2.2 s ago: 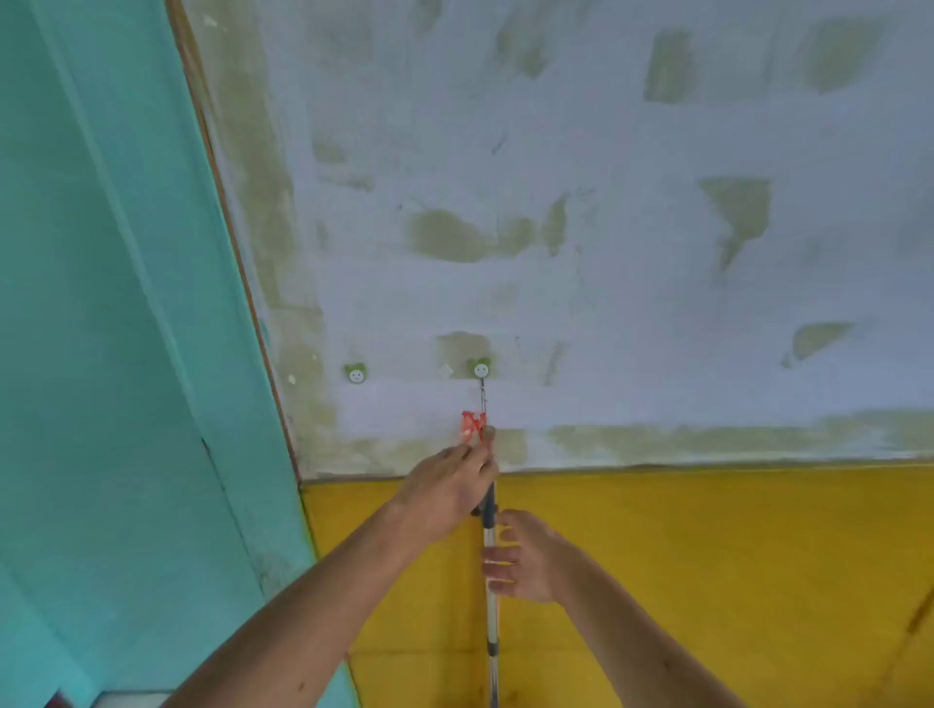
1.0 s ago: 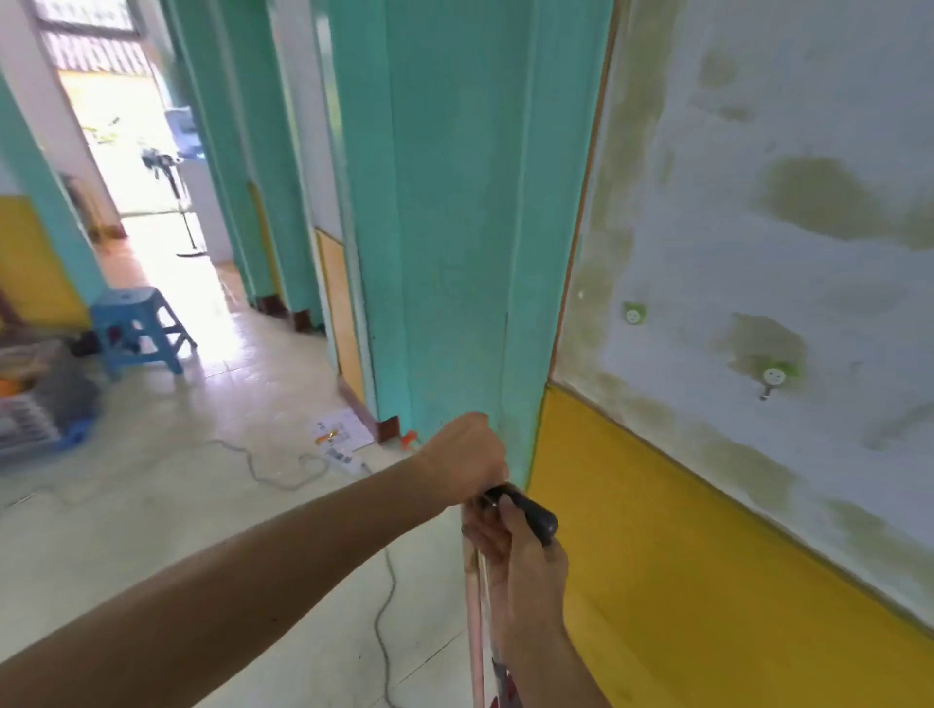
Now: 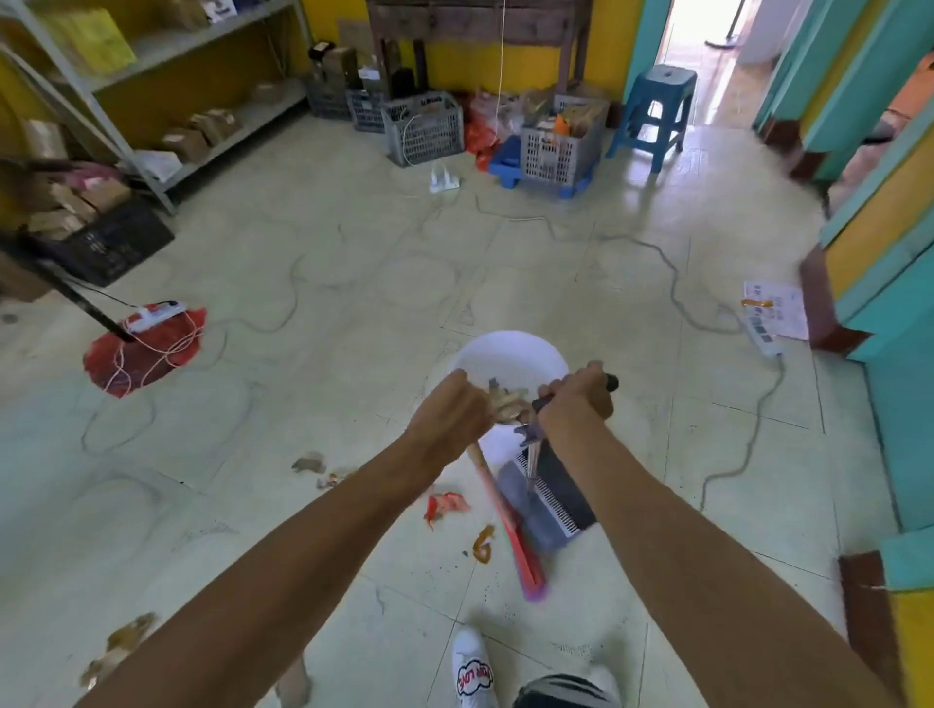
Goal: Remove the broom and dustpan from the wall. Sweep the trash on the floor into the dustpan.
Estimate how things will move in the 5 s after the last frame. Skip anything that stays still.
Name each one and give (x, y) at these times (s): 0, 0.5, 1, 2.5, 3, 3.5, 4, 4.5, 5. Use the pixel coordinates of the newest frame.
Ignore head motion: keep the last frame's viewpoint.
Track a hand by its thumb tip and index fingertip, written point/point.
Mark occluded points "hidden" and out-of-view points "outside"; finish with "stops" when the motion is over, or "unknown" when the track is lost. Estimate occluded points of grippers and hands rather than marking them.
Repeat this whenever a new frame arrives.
red broom with wooden handle: (501, 508) (477, 531) (475, 542) (265, 402) (248, 402) (215, 456) (109, 597) outside outside
gray long-handled dustpan: (543, 493) (587, 516) (633, 535) (352, 473) (296, 405) (287, 404) (236, 519) (241, 685) outside
pile of cardboard and tape scraps: (343, 496) (343, 496) (343, 496) (343, 496) (343, 496) (343, 496) (343, 496) outside outside
left hand: (434, 421)/(448, 447) (408, 492)/(398, 496) (408, 496)/(391, 476) (188, 447)/(191, 455) (199, 453)/(195, 459) (176, 519)/(183, 515) outside/(44, 626) outside outside
right hand: (584, 367)/(575, 374) (624, 394)/(645, 403) (612, 435)/(640, 443) (345, 357)/(359, 361) (280, 329)/(297, 321) (264, 348)/(277, 344) (242, 390)/(256, 416) (205, 533)/(214, 560) outside

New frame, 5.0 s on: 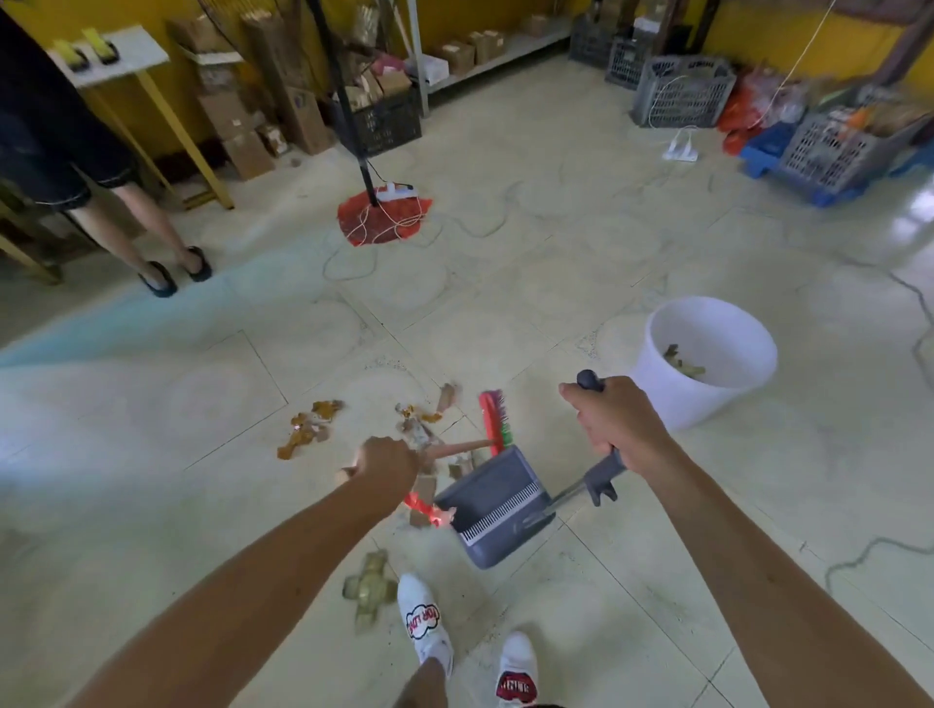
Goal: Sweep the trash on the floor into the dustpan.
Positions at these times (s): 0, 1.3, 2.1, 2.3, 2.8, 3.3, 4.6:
red broom with wooden handle: (455, 448) (231, 376) (275, 354) (298, 349) (331, 323) (378, 302) (167, 598)
gray long-handled dustpan: (508, 508) (309, 345) (333, 303) (354, 301) (404, 283) (455, 295) (372, 545)
pile of cardboard and tape scraps: (420, 460) (290, 440) (310, 410) (316, 398) (375, 510) stops
left hand: (386, 465)/(393, 463) (221, 427)/(221, 440) (259, 392)/(261, 405) (259, 374)/(268, 383) (300, 352)/(297, 363) (332, 317)/(334, 328) (233, 598)/(235, 594)
right hand: (565, 389)/(590, 409) (334, 277)/(348, 281) (318, 247)/(327, 249) (334, 235)/(340, 237) (404, 218)/(416, 219) (465, 240)/(477, 241) (376, 438)/(390, 446)

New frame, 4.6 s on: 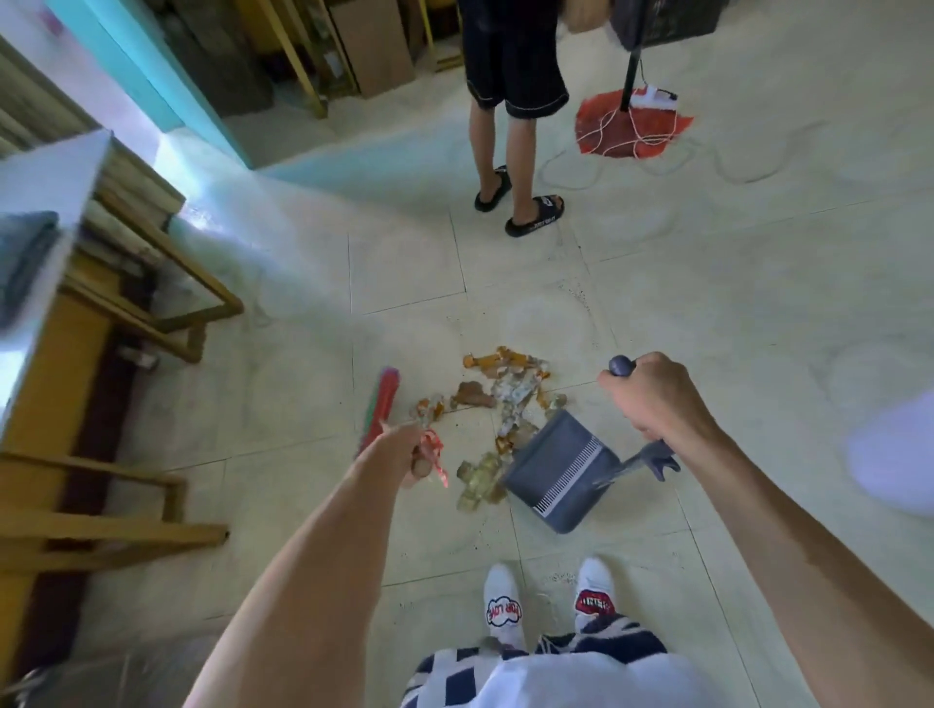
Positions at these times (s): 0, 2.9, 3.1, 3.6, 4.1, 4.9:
red broom with wooden handle: (379, 419) (473, 321) (459, 340) (423, 299) (425, 322) (561, 332)
gray long-handled dustpan: (569, 473) (558, 430) (530, 440) (510, 437) (521, 432) (630, 453)
pile of cardboard and tape scraps: (493, 416) (486, 358) (469, 360) (468, 355) (483, 361) (513, 381)
left hand: (421, 444)/(427, 444) (415, 338)/(422, 343) (393, 350)/(422, 347) (346, 311)/(363, 307) (374, 342)/(365, 354) (501, 294)/(505, 302)
right hand: (610, 374)/(627, 390) (608, 396)/(615, 413) (588, 418)/(590, 427) (592, 434)/(593, 447) (593, 430)/(591, 441) (674, 446)/(683, 463)

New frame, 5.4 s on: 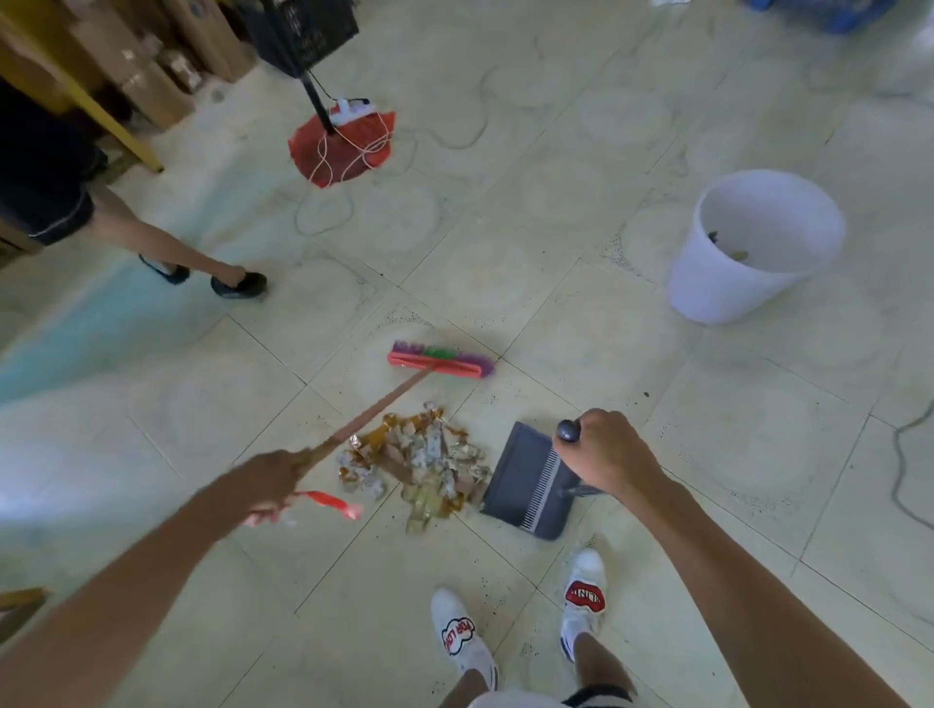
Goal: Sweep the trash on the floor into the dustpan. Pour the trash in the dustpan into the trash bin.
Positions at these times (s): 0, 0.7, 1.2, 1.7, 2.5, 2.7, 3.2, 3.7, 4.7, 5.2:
red broom with wooden handle: (374, 410) (292, 496) (322, 500) (409, 497) (396, 568) (491, 526) (464, 530) (563, 460) (719, 83) outside
gray long-handled dustpan: (536, 485) (505, 456) (487, 457) (507, 461) (526, 475) (542, 467) (580, 458) (620, 445) (836, 142) outside
pile of cardboard and tape scraps: (416, 463) (416, 463) (416, 463) (459, 485) (490, 495) (518, 482) (544, 457) (575, 437) (678, 194) (843, 79)
left hand: (299, 468)/(302, 485) (279, 578)/(289, 594) (354, 556)/(349, 562) (397, 559)/(391, 562) (423, 611)/(432, 625) (508, 575)/(520, 583) (459, 606)/(467, 625) (566, 500)/(572, 518) (656, 146)/(652, 154) outside
right hand: (568, 429)/(591, 451) (489, 381)/(511, 382) (472, 381)/(492, 383) (462, 380)/(489, 388) (510, 411)/(520, 406) (511, 409)/(530, 405) (559, 380)/(576, 385) (619, 352)/(635, 361) outside outside

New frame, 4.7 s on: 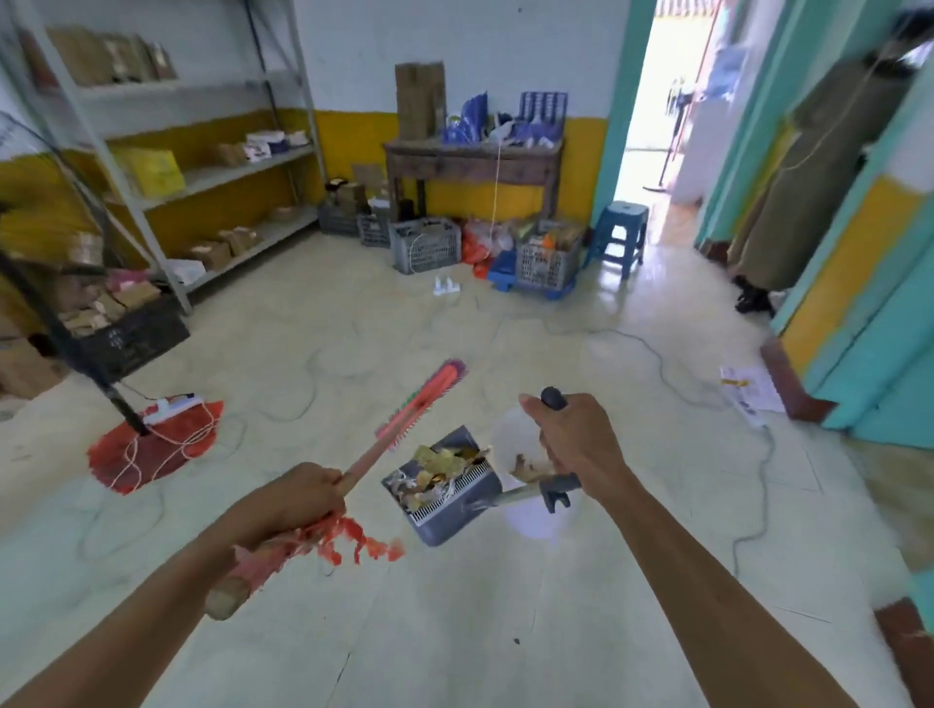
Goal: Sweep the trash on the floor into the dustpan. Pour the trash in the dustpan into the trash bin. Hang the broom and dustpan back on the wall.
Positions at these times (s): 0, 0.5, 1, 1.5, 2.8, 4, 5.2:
red broom with wooden handle: (375, 453) (424, 346) (453, 368) (427, 374) (433, 387) (633, 343) outside
gray long-handled dustpan: (455, 489) (492, 382) (542, 427) (505, 408) (509, 410) (660, 416) outside
pile of cardboard and tape scraps: (435, 474) (515, 377) (573, 416) (526, 442) (533, 468) (533, 468) hidden
left hand: (338, 510)/(338, 514) (389, 378)/(392, 380) (438, 381)/(442, 385) (414, 389)/(416, 397) (416, 408)/(415, 415) (685, 253)/(666, 262) outside
right hand: (528, 391)/(547, 431) (571, 306)/(577, 347) (615, 339)/(630, 360) (522, 437)/(540, 445) (544, 452)/(551, 457) (833, 200)/(802, 213) outside

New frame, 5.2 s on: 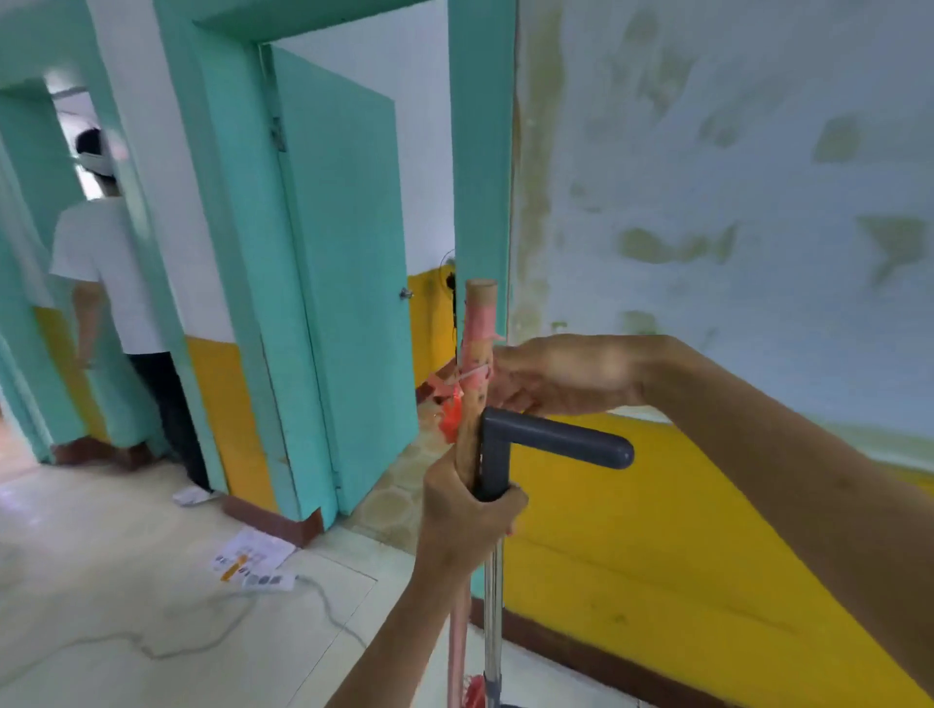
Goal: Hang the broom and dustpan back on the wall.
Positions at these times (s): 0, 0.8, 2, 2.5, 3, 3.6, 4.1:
red broom with wooden handle: (461, 584) (548, 482) (561, 431) (625, 374) (644, 384) (618, 399) (632, 406)
gray long-handled dustpan: (493, 599) (568, 499) (573, 450) (612, 413) (635, 418) (610, 409) (622, 415)
left hand: (515, 489)/(499, 489) (596, 429)/(586, 429) (612, 415)/(611, 402) (625, 334)/(623, 336) (638, 350)/(643, 357) (614, 336)/(622, 342) (640, 342)/(645, 349)
right hand: (476, 364)/(464, 411) (569, 282)/(569, 289) (601, 296)/(601, 299) (619, 322)/(624, 322) (637, 336)/(640, 336) (630, 340)/(634, 334) (655, 348)/(656, 340)

